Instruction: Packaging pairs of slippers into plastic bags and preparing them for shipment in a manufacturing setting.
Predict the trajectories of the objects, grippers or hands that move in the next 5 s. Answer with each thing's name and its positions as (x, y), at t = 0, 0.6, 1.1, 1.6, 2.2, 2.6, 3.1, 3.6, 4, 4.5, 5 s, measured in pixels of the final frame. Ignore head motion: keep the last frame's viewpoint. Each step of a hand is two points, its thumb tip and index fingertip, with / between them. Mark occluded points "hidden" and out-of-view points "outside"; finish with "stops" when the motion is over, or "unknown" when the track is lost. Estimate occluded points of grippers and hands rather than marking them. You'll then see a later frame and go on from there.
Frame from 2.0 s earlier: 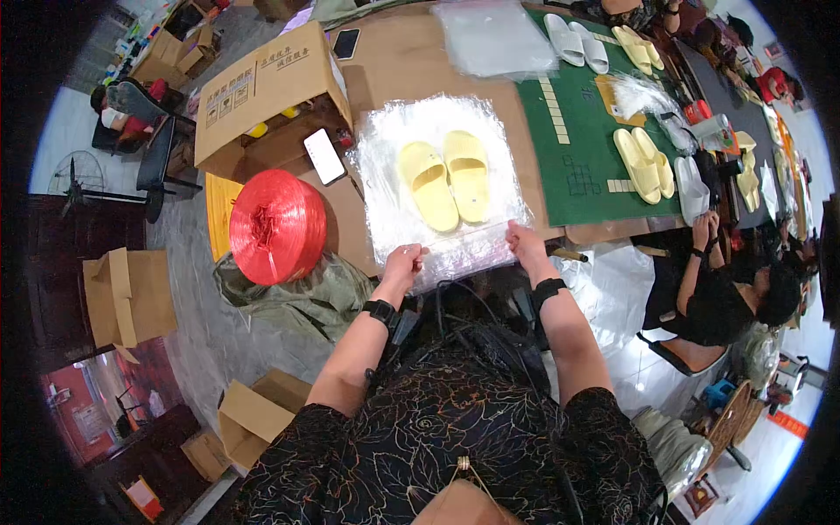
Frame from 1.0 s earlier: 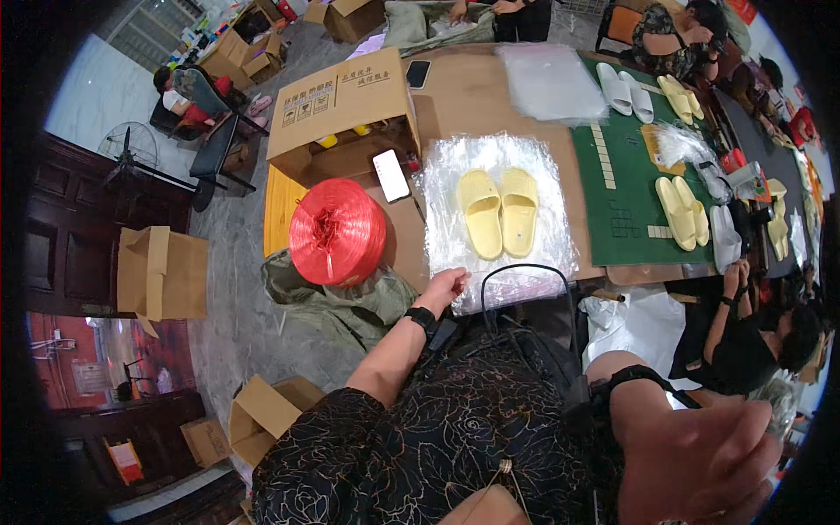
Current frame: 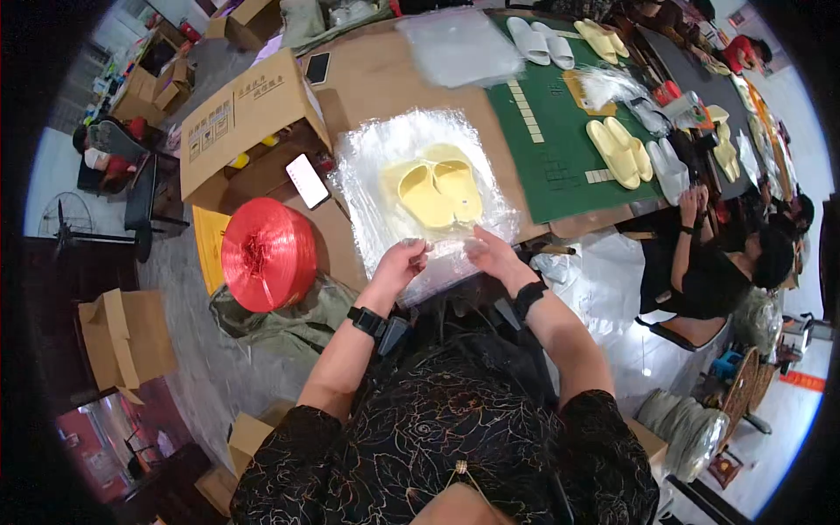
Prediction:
bagged pair of yellow slippers: (437, 193) (425, 199) (404, 175) (331, 255) (282, 346) (334, 324) (321, 330) hidden hidden hidden hidden
green woven sack: (291, 328) (291, 328) (291, 328) (291, 328) (291, 328) (291, 328) (308, 331) (259, 345) (278, 358) (298, 346) (298, 346)
left hand: (421, 240)/(425, 244) (415, 231)/(422, 236) (411, 221)/(419, 219) (346, 311)/(349, 295) (298, 355)/(297, 355) (334, 331)/(337, 334) (343, 348)/(345, 368) (282, 377)/(275, 367) (294, 398)/(288, 394) (296, 385)/(273, 394) (416, 280)/(401, 248)
right hand: (480, 226)/(465, 234) (459, 218)/(462, 219) (446, 201)/(454, 185) (421, 245)/(405, 228) (421, 222)/(424, 219) (458, 227)/(463, 226) (446, 227)/(451, 225) (433, 225)/(437, 223) (414, 227)/(418, 224) (448, 233)/(450, 232) (540, 176)/(537, 176)

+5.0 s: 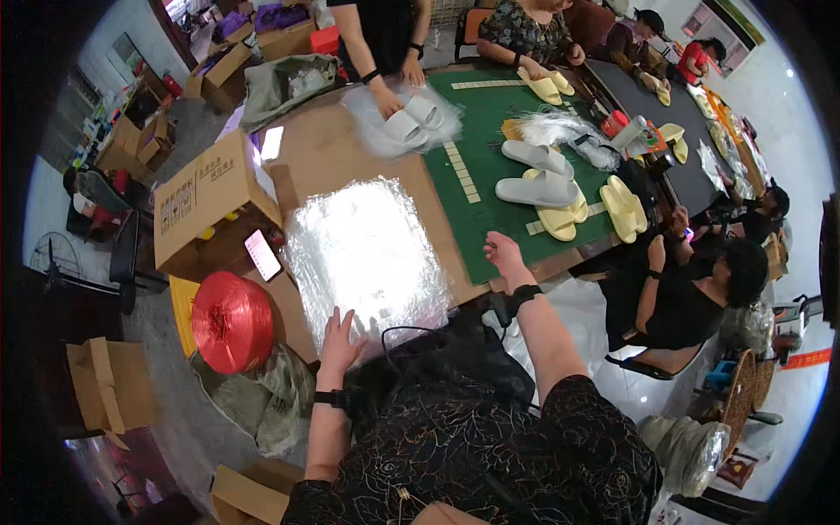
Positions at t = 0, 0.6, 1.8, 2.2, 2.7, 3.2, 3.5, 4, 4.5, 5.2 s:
gray slipper: (535, 192) (535, 193) (354, 273) (354, 273) (352, 275) (370, 257) (423, 257) (461, 287) (422, 327) (412, 319)
gray slipper: (538, 159) (538, 159) (408, 254) (393, 241) (383, 238) (396, 227) (455, 231) (496, 268) (455, 290) (444, 289)
left hand: (364, 341)/(350, 311) (381, 345)/(367, 329) (376, 338)/(369, 330) (377, 341)/(369, 335) (383, 347)/(373, 341) (381, 348)/(374, 335) (384, 336)/(381, 317) (369, 311)/(369, 295) (369, 291)/(369, 287) (376, 292)/(379, 286)
right hand: (487, 235)/(486, 235) (536, 194)/(533, 197) (424, 239)/(419, 243) (404, 238)/(408, 228) (364, 269)/(379, 248) (382, 246)/(394, 244) (438, 250)/(452, 253) (478, 284)/(493, 288) (441, 315)/(454, 311) (417, 302)/(435, 301)

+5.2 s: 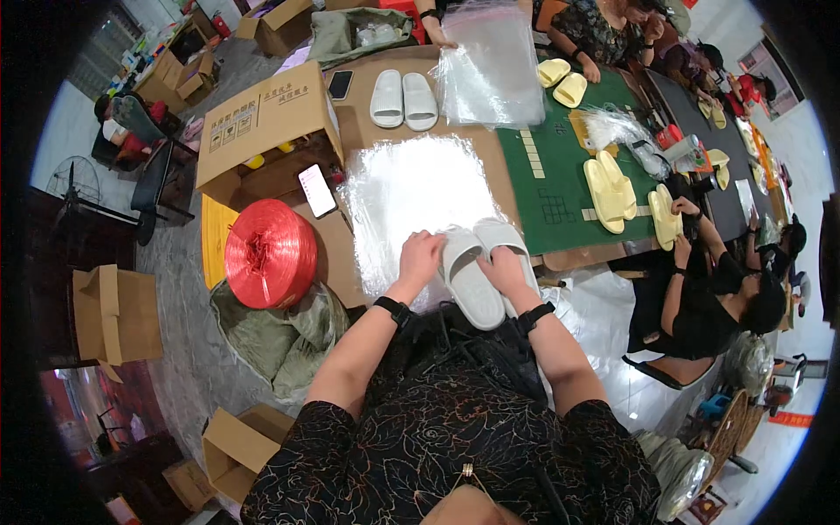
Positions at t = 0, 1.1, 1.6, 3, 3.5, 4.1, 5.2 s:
gray slipper: (469, 277) (410, 210) (407, 188) (395, 211) stops
gray slipper: (505, 252) (450, 219) (451, 184) (428, 154) (433, 207) stops
clear plastic bag: (420, 217) (424, 223) (429, 202) (432, 193) (423, 220) stops
left hand: (441, 244)/(444, 238) (392, 248)/(376, 242) (375, 214)/(375, 217) (381, 258)/(369, 228) (381, 263)/(365, 253) (379, 277)/(366, 262) (387, 266)/(387, 272)
right hand: (477, 261)/(493, 263) (473, 244)/(480, 256) (485, 193)/(486, 202) (511, 176)/(484, 157) (485, 234)/(484, 242) (489, 240)/(481, 222) (485, 238)/(486, 247)

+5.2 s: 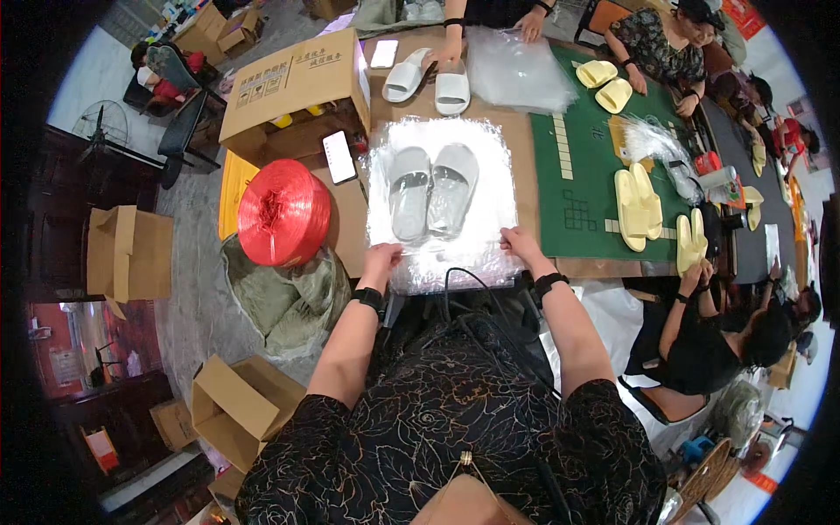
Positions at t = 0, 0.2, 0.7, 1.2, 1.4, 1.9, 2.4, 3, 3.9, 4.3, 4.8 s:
gray slipper: (409, 193) (409, 193) (409, 193) (411, 201) (409, 196) (411, 199) (416, 184) (230, 316) (287, 302) stops
gray slipper: (451, 190) (451, 190) (460, 188) (456, 192) (457, 194) (459, 195) (470, 171) (255, 278) (310, 295) stops
clear plastic bag: (440, 205) (442, 203) (440, 199) (438, 205) (438, 204) (440, 203) (444, 187) (253, 303) (297, 299) stops
left hand: (397, 242)/(396, 248) (404, 243)/(402, 248) (425, 235)/(421, 244) (426, 238)/(426, 246) (416, 232)/(421, 245) (415, 237)/(421, 242) (425, 238)/(434, 233) (271, 340)/(270, 337) (290, 318)/(273, 326) (276, 337)/(288, 338) (293, 314)/(301, 318)
right hand: (500, 230)/(500, 239) (506, 223)/(507, 234) (504, 227)/(495, 240) (489, 222)/(487, 234) (503, 219)/(500, 224) (490, 222)/(492, 224) (461, 225)/(467, 220) (454, 235)/(466, 219) (449, 247)/(466, 236) (442, 250)/(458, 238) (449, 250)/(466, 240)

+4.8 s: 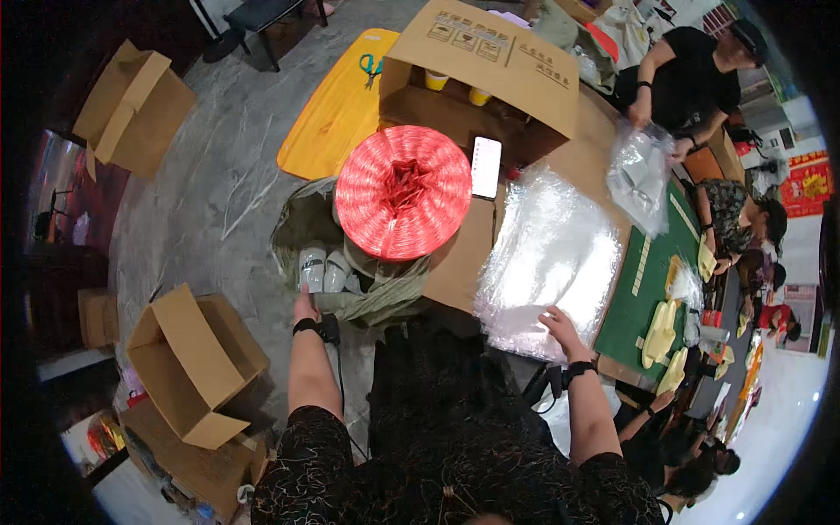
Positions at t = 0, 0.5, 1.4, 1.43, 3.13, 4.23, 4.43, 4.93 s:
pair of yellow slippers: (659, 333) (659, 333) (659, 333) (659, 333) (665, 336) (565, 267) (563, 267) (553, 257)
left hand: (308, 286)/(313, 293) (308, 320)/(306, 314) (317, 320)/(291, 307) (347, 317)/(328, 300) (509, 327)/(499, 301) (506, 338)/(508, 311) stops
right hand: (541, 317)/(547, 311) (544, 320)/(550, 310) (536, 314)/(542, 301) (540, 314)/(545, 301) (654, 343)/(651, 340) (568, 301)/(577, 291) (558, 286)/(575, 274) (546, 259)/(560, 266)

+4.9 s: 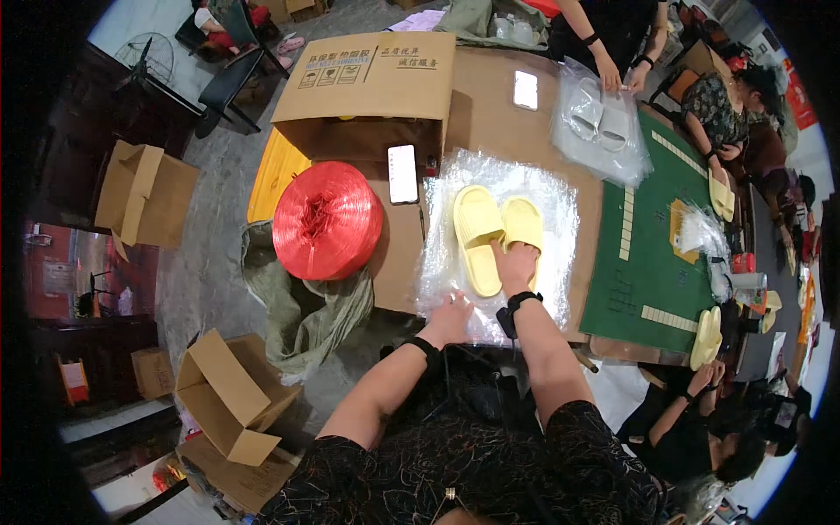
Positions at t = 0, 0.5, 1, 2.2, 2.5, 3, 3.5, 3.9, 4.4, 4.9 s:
pair of yellow slippers: (499, 240) (566, 255) (599, 336) (560, 340) (542, 314) (512, 242) (501, 260) (500, 255) (521, 225) (514, 256)
clear plastic bag: (499, 245) (499, 245) (497, 249) (497, 249) (503, 254) (505, 255) (496, 257) (495, 254) (510, 231) (501, 255)
left hand: (468, 339)/(472, 304) (469, 339)/(471, 304) (488, 304)/(489, 289) (513, 293)/(519, 284) (524, 317)/(534, 307) (491, 327)/(501, 324) (449, 281)/(438, 265) (444, 281)/(436, 274) (444, 234)/(451, 235) (453, 285)/(453, 277)
right hand: (493, 244)/(517, 247) (562, 252)/(572, 266) (599, 333)/(603, 344) (549, 335)/(561, 344) (536, 310)/(547, 314) (504, 251)/(518, 259) (545, 312)/(544, 320) (522, 298)/(528, 303) (581, 249)/(577, 246) (560, 298)/(567, 287)

